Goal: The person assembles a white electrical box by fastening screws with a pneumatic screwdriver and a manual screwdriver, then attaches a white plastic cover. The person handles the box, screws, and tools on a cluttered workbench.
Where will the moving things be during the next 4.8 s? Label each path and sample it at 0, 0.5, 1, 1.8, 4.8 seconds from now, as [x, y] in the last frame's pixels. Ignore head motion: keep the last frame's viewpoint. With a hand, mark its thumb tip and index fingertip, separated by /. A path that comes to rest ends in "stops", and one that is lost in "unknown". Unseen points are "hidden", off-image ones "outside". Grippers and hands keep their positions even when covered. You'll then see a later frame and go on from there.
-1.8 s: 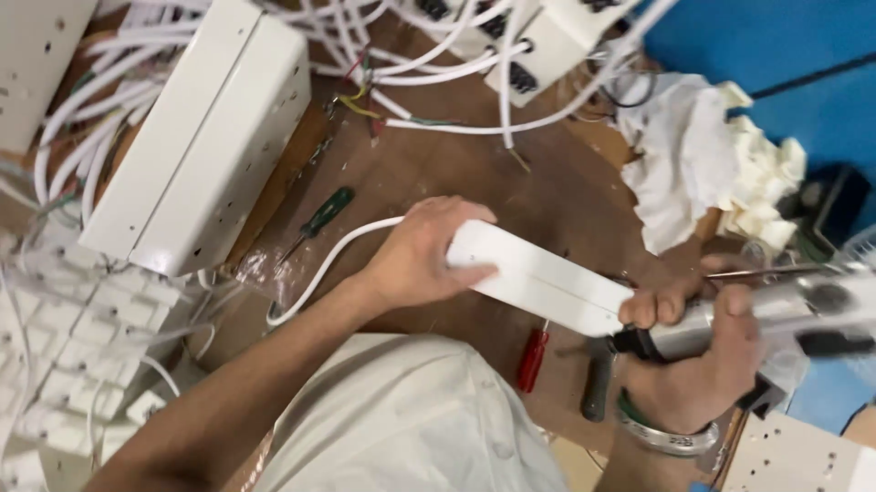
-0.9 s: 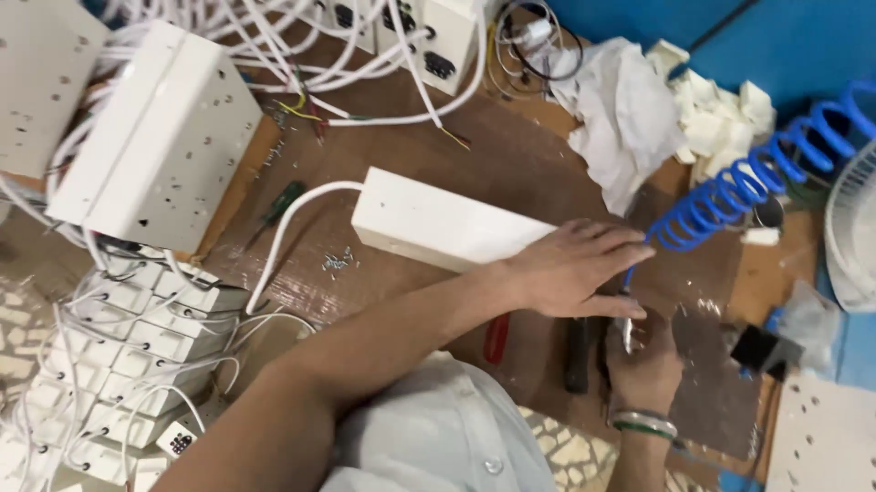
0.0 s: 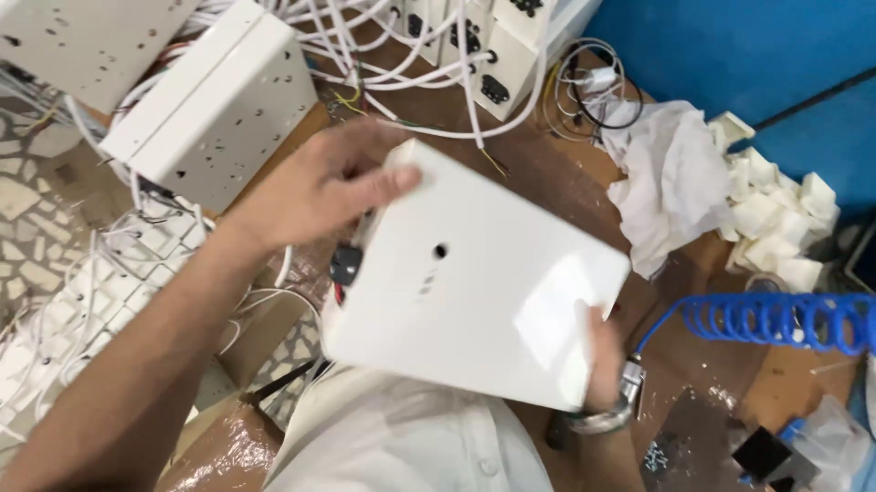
white electrical box with cable: [472, 280] [445, 284] [429, 288] [505, 296] [524, 288]
left hand: [405, 199]/[403, 153] [330, 210]/[346, 224] [363, 285]/[344, 239] [473, 278]/[461, 213] [538, 216]/[557, 206]
right hand: [536, 343]/[559, 292] [539, 288]/[521, 281] [553, 250]/[513, 253] [558, 297]/[541, 287] [639, 314]/[638, 265]

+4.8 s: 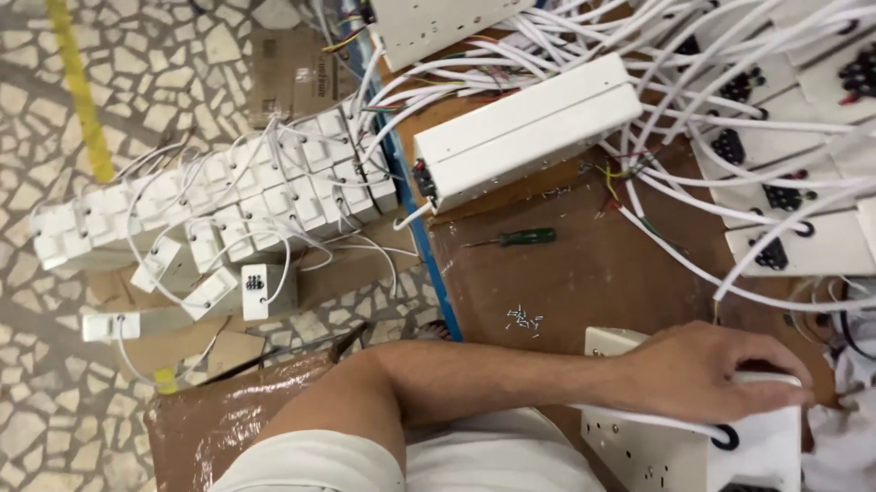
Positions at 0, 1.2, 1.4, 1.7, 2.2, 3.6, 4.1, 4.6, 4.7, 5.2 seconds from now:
white electrical box with cable: [691, 430] [741, 441] [751, 440] [741, 408] [721, 402] [689, 438] [701, 441] [709, 449] [700, 437] [755, 462]
left hand: [786, 402]/[796, 391] [807, 370]/[820, 373] [830, 401]/[839, 373] outside/[823, 457] [795, 472]/[840, 460] [683, 454]/[714, 354] [685, 445]/[730, 353] [690, 443]/[741, 353] [682, 435]/[728, 345] outside
right hand: outside/[815, 468] [681, 477]/outside [694, 473]/outside [683, 466]/[814, 486] [679, 462]/[803, 482] outside/[767, 465] outside outside outside outside

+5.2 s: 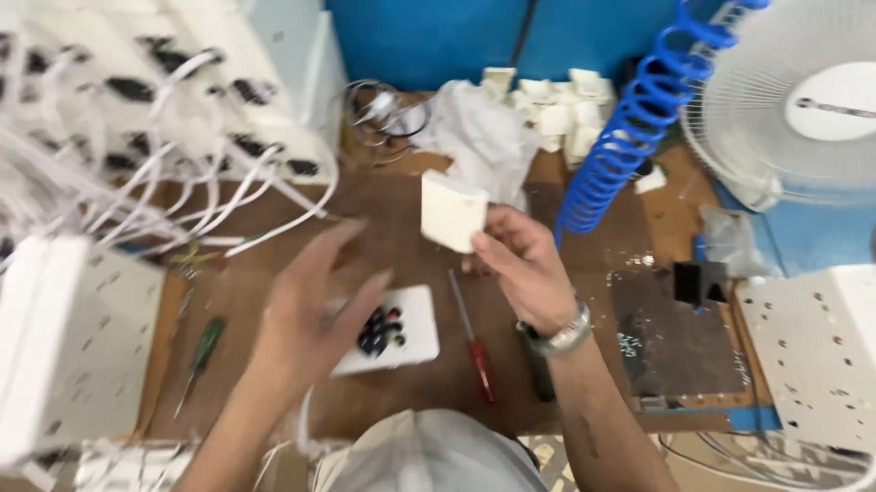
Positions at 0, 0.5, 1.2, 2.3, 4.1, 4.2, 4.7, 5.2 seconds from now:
square white plastic cover: [453, 212] [393, 320] outside [365, 485] [370, 344] [349, 341] [348, 384] [397, 384]
left hand: [381, 290]/[361, 229] [359, 328]/[357, 280] outside/[262, 460] outside/[324, 454] [370, 380]/[313, 326] [364, 376]/[304, 322] [353, 433]/[313, 353] [294, 411]/[234, 350]
right hand: [482, 240]/[473, 224] [413, 365]/[429, 273] outside/[321, 444] outside/[393, 429] unknown

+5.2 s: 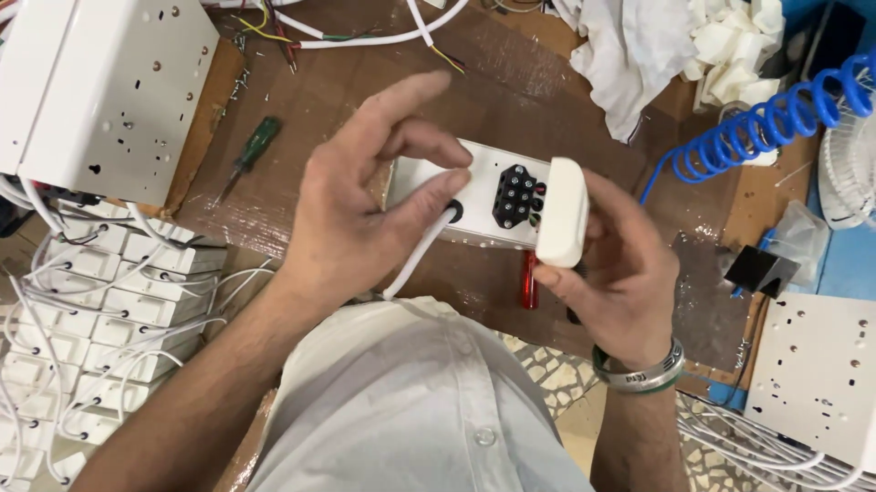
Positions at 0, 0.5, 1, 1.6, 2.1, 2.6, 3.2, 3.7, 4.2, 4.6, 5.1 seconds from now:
white electrical box with cable: [472, 195] [472, 195] [472, 195] [472, 195] [477, 215] [479, 215] [477, 214] [477, 216] [477, 218] [487, 219] [484, 222]
square white plastic cover: [563, 212] [502, 276] [483, 261] [510, 272] [511, 202] [517, 208] [515, 206] [519, 208] [519, 210] [526, 216] [526, 216]
left hand: [464, 192]/[442, 85] [493, 297]/[502, 201] [453, 235]/[478, 174] [491, 287]/[477, 154] [471, 239]/[481, 99] [483, 232]/[490, 99] [481, 235]/[493, 109] [485, 232]/[497, 118] [485, 234]/[497, 123] [485, 247]/[506, 144] [487, 241]/[503, 130]
right hand: [535, 275]/[582, 179] [464, 332]/[533, 222] [471, 338]/[508, 241] [491, 317]/[529, 228] [503, 271]/[539, 174] [510, 278]/[535, 194] [510, 266]/[538, 189] [500, 253]/[541, 187] [500, 253]/[540, 188] [510, 249]/[549, 179] [513, 249]/[564, 177]

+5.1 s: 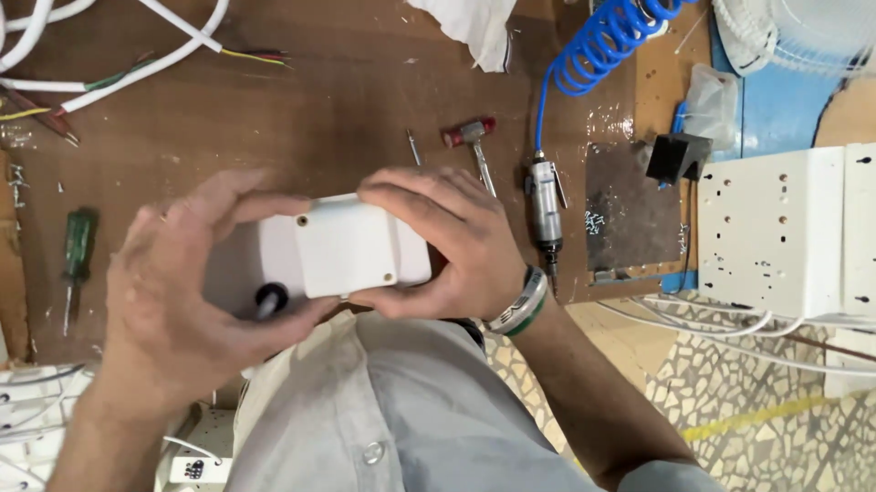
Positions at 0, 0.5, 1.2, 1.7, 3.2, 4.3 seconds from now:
white electrical box with cable: [322, 253] [313, 243] [285, 266] [305, 263] [315, 236] [315, 249]
left hand: [322, 287]/[257, 169] [317, 277]/[243, 174] [305, 297]/[241, 202] [313, 300]/[237, 183] [316, 286]/[269, 184] [326, 295]/[271, 188]
right hand: [356, 283]/[367, 191] [363, 289]/[361, 191] [339, 305]/[361, 206] [355, 316]/[376, 208] [360, 302]/[370, 187] [366, 298]/[356, 196]

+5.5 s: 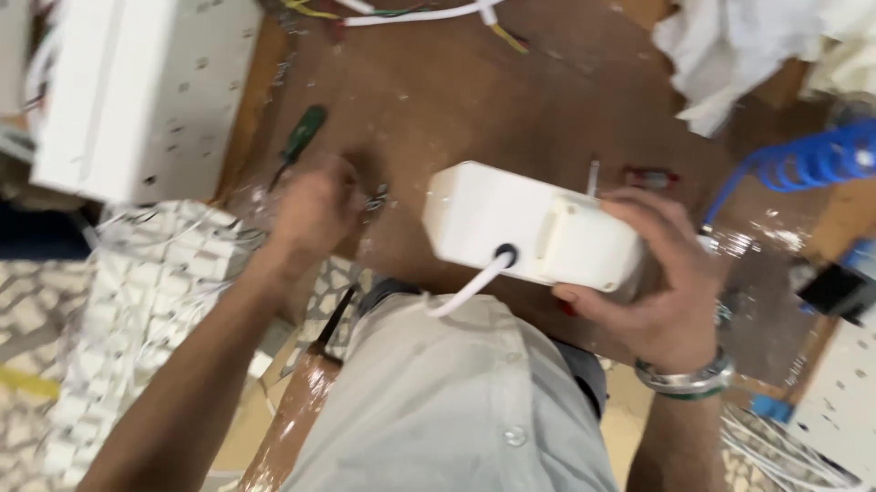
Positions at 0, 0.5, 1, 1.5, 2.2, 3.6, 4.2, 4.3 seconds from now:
white electrical box with cable: [527, 230] [567, 216] [567, 216] [564, 224] [571, 220] [567, 227] [572, 231] [573, 232]
square white plastic cover: [589, 247] [604, 237] [604, 237] [593, 262] stops
small metal screw: hidden hidden [587, 292] [603, 256] [601, 253] hidden hidden hidden
left hand: [348, 192]/[343, 183] [553, 289]/[577, 266] [562, 295]/[599, 239] [556, 302]/[606, 178] [560, 292]/[602, 178] [553, 289]/[588, 186] stops
right hand: [555, 295]/[600, 206] [604, 303]/[636, 270] [582, 312]/[595, 293] [615, 272]/[623, 251] [610, 267]/[623, 249] [571, 110]/[568, 107] [573, 124]/[575, 121] [574, 128]/[576, 126]

